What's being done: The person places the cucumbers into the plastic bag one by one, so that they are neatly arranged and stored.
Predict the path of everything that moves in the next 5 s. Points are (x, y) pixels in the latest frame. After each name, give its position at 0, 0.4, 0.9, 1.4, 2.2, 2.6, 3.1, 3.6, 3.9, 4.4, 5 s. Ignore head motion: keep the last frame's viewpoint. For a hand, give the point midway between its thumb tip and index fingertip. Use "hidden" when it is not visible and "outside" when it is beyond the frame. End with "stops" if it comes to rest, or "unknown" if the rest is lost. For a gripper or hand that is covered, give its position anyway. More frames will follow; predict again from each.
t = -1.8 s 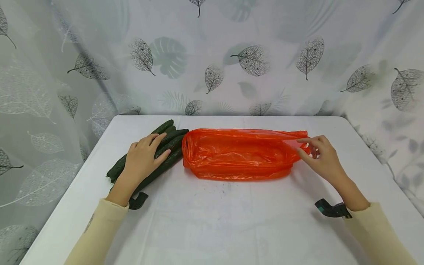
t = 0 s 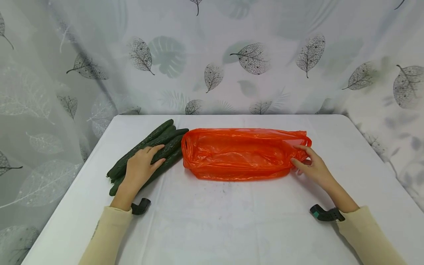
long slender dark green cucumber: (150, 158) (150, 158) (150, 156) (151, 152) (161, 143) (170, 141) (179, 141) (187, 142) (192, 144) (198, 145) (206, 147)
left hand: (166, 153) (165, 152) (164, 150) (163, 146) (173, 139) (182, 139) (191, 140) (199, 143) (204, 145) (212, 147) (221, 149)

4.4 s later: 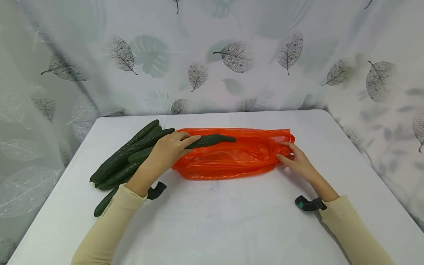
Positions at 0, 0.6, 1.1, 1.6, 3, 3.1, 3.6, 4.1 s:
long slender dark green cucumber: (184, 144) (192, 146) (203, 145) (212, 145) (228, 145) (228, 145) (227, 148) (225, 151)
left hand: (198, 146) (207, 148) (215, 147) (224, 146) (236, 147) (236, 147) (233, 150) (233, 153)

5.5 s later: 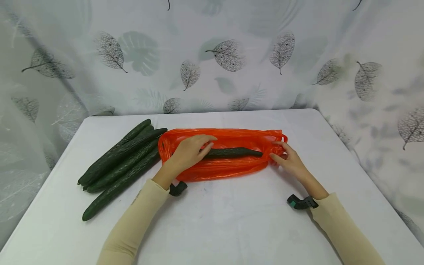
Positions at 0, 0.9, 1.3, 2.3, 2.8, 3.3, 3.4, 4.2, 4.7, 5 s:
dark green cucumber with tapered tip: (121, 152) (121, 152) (121, 152) (121, 152) (121, 154) (122, 154) (121, 154) (122, 149) (126, 144) (131, 140)
left hand: (217, 143) (196, 145) (168, 137) (142, 141) (135, 143) (135, 144) (136, 144) (136, 141) (142, 137) (147, 135)

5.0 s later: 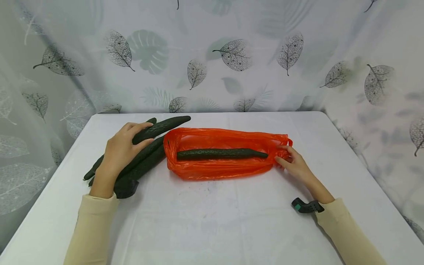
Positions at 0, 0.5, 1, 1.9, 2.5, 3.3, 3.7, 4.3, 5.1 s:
dark green cucumber with tapered tip: (137, 138) (148, 140) (161, 144) (178, 144) (194, 144) (207, 148) (213, 150) (218, 153) (217, 159)
left hand: (153, 133) (163, 136) (176, 142) (195, 144) (211, 146) (220, 148) (225, 150) (232, 154) (230, 161)

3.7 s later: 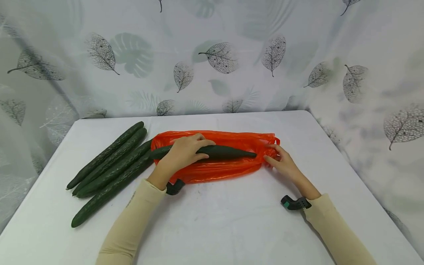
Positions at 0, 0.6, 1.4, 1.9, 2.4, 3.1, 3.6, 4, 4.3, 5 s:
dark green cucumber with tapered tip: (202, 152) (207, 155) (207, 160) stops
left hand: (214, 152) (221, 155) (219, 162) (218, 164) (213, 163) (201, 162) (190, 160) (181, 160) (171, 157) (149, 158)

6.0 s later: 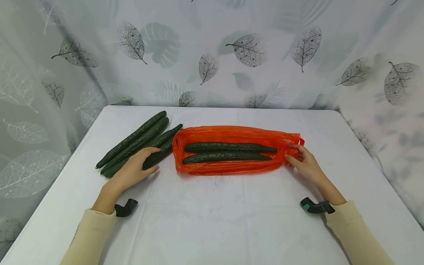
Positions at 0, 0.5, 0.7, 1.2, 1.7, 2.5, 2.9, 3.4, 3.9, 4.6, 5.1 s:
thick curved dark green cucumber: (136, 171) (137, 170) (138, 170) (139, 170) (141, 169) (140, 159) (137, 154) (146, 150) (159, 151) (175, 154) (187, 153)
left hand: (162, 159) (163, 158) (162, 158) (163, 162) (161, 161) (153, 154) (150, 148) (160, 144) (172, 146) (188, 154) (197, 154)

